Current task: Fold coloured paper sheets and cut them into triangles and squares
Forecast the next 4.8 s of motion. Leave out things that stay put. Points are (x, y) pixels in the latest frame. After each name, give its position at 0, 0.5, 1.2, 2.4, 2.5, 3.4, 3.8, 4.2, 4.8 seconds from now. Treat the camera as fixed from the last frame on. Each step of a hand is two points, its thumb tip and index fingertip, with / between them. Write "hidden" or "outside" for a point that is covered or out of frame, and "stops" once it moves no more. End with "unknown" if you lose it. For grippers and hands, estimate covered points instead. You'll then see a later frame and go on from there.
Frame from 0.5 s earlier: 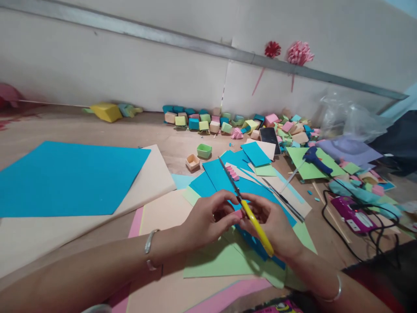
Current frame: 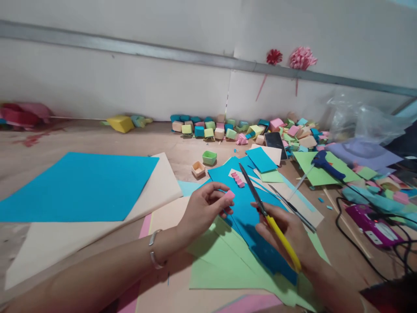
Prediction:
scissors with yellow and red handles: (267, 216) (263, 222) (261, 222) (260, 223) (260, 223) (260, 227) (334, 217) (326, 212) (326, 212)
small folded pink paper: (229, 196) (227, 197) (227, 199) (229, 202) (229, 202) (228, 205) (236, 207) (240, 217) (249, 231)
left hand: (236, 196)/(230, 193) (233, 195)/(228, 198) (238, 201)/(231, 205) (237, 203)/(230, 207) (237, 203)/(230, 207) (237, 206)/(234, 208) (243, 207)/(235, 214) (247, 216)/(239, 222) (249, 236)/(249, 233)
right hand: (255, 224)/(251, 207) (261, 230)/(253, 206) (258, 231)/(250, 209) (269, 236)/(250, 207) (268, 236)/(250, 208) (264, 234)/(254, 214) (337, 223)/(336, 206) (314, 216)/(308, 208) (254, 226)/(250, 232)

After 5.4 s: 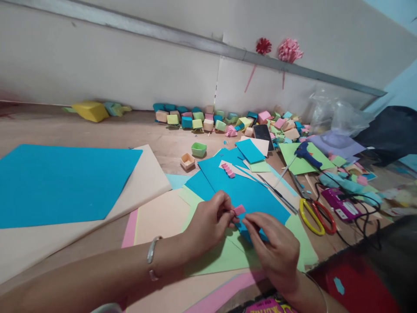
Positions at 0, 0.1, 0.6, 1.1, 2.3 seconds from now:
left hand: (234, 213)/(230, 214) (233, 213)/(232, 216) (231, 214)/(234, 214) (240, 217)/(241, 210) (232, 217)/(238, 213)
right hand: (248, 223)/(242, 220) (249, 222)/(242, 215) (248, 222)/(242, 212) (249, 219)/(246, 214) (249, 231)/(243, 230)

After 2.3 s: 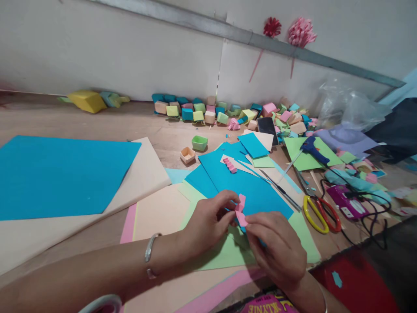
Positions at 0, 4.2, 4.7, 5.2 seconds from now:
small folded pink paper: (240, 211) (232, 196) stops
blue hot glue gun: (312, 150) (273, 210) (279, 206) (284, 204)
left hand: (234, 214)/(240, 210) (227, 197)/(229, 206) stops
right hand: (251, 230)/(244, 229) (285, 228)/(273, 213) unknown

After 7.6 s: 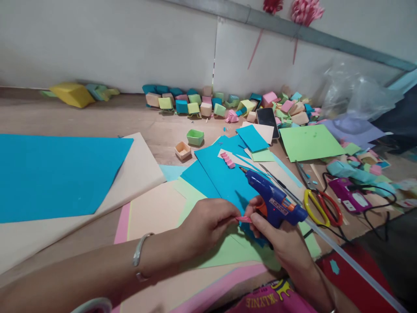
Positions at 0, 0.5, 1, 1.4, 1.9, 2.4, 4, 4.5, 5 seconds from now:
small folded pink paper: (244, 219) (245, 217) (233, 204) (234, 210) (234, 211) (233, 212) (234, 212) (243, 218) (242, 225)
blue hot glue gun: (274, 198) (272, 196) (302, 239) (284, 243) (277, 243) (279, 243) hidden hidden (271, 217)
left hand: (240, 219)/(242, 225) (231, 220)/(239, 227) (225, 207)/(228, 213) (223, 211)/(232, 218) (229, 211)/(233, 222) (233, 214)/(234, 223) (227, 210)/(232, 220) (236, 219)/(230, 219) (237, 228)/(235, 231)
right hand: (252, 211)/(251, 206) (250, 208)/(249, 206) (283, 236)/(286, 248) (269, 240)/(278, 253) (269, 236)/(279, 254) (270, 236)/(283, 254) unknown

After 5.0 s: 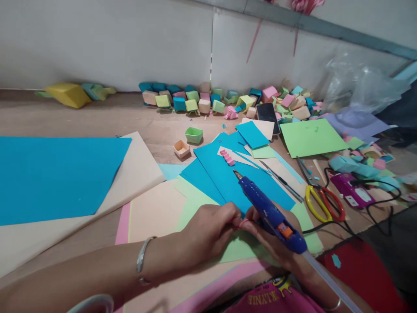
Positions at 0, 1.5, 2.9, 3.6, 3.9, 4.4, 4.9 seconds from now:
small folded pink paper: (242, 223) (238, 206) (235, 207) (237, 206) (236, 204) (236, 203) (234, 201)
blue hot glue gun: (272, 215) (323, 134) (320, 142) stops
left hand: (237, 226)/(236, 229) (241, 211)/(238, 213) (235, 209)/(235, 211) (238, 210)/(235, 212) (236, 207)/(236, 211) (237, 205)/(235, 210) (238, 206)/(235, 207)
right hand: (243, 225)/(252, 223) (330, 137)/(332, 138) (235, 204)/(237, 207) (242, 201)/(240, 208) (240, 201)/(241, 209) (242, 210)/(234, 203) (240, 211)/(231, 198)

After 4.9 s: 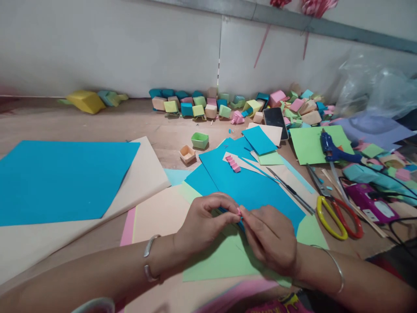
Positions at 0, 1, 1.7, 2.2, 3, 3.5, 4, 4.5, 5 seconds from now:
small folded pink paper: (239, 211) (238, 208) (233, 203) (237, 204) (240, 214) (241, 215) (242, 208) (241, 209) (238, 211)
left hand: (243, 217)/(240, 218) (239, 211)/(239, 213) (235, 206)/(233, 193) (241, 206)/(240, 212) (240, 213)/(240, 222) (242, 216)/(242, 224) (240, 210)/(240, 217) (240, 210)/(239, 217) (238, 213)/(238, 219)
right hand: (246, 222)/(236, 209) (243, 211)/(235, 212) (242, 207)/(242, 208) (243, 208)/(241, 199) (247, 211)/(250, 226) (248, 211)/(249, 222) (248, 206)/(249, 217) (249, 214)/(240, 213) (246, 219)/(233, 214)

